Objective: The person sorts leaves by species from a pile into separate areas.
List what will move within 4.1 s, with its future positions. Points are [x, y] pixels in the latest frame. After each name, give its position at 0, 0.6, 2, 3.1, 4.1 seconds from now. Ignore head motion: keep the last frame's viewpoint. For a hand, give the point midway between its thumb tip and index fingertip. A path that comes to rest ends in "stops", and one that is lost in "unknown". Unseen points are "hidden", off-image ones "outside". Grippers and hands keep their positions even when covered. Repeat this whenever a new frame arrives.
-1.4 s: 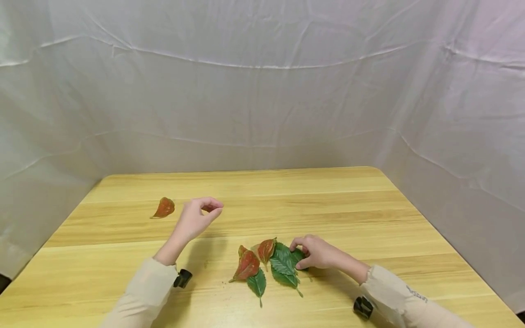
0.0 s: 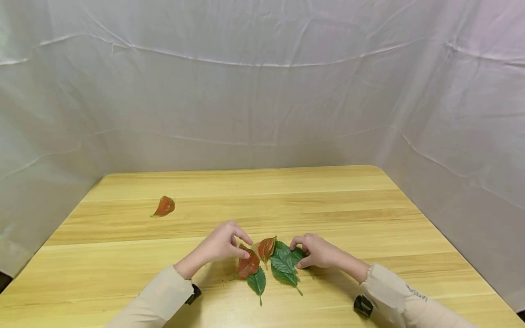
small green leaf: [299, 256] [298, 256] [301, 252] [305, 222] [304, 206]
right hand: [294, 259] [295, 259] [301, 251] [309, 224] [307, 207]

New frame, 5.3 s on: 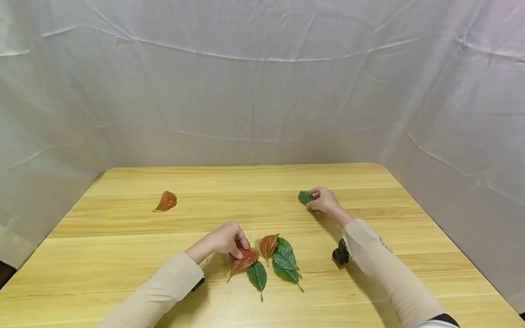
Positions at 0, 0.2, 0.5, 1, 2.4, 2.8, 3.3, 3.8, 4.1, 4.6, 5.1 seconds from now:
right hand: [310, 199] [310, 200] [311, 201] [307, 207] [295, 239] [292, 250] [288, 259] stops

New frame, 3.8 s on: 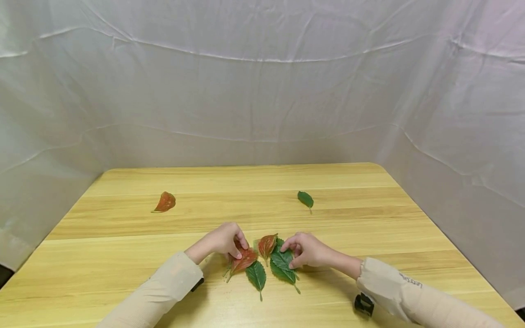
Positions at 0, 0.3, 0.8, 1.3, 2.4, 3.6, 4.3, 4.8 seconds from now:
left hand: [245, 254] [245, 253] [246, 252] [245, 246] [270, 232] [275, 242] [257, 245] [256, 246]

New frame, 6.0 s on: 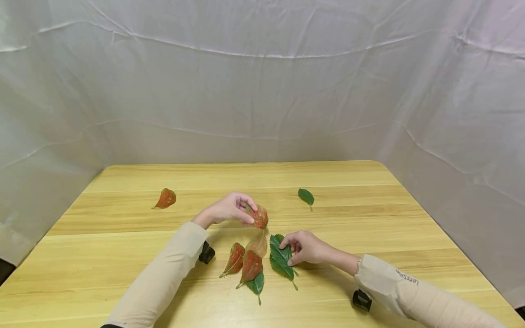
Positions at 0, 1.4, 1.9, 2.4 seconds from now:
red leaf with pale veins: [259, 218] [227, 199] [214, 195] hidden
left hand: [257, 218] [225, 197] [213, 194] unknown

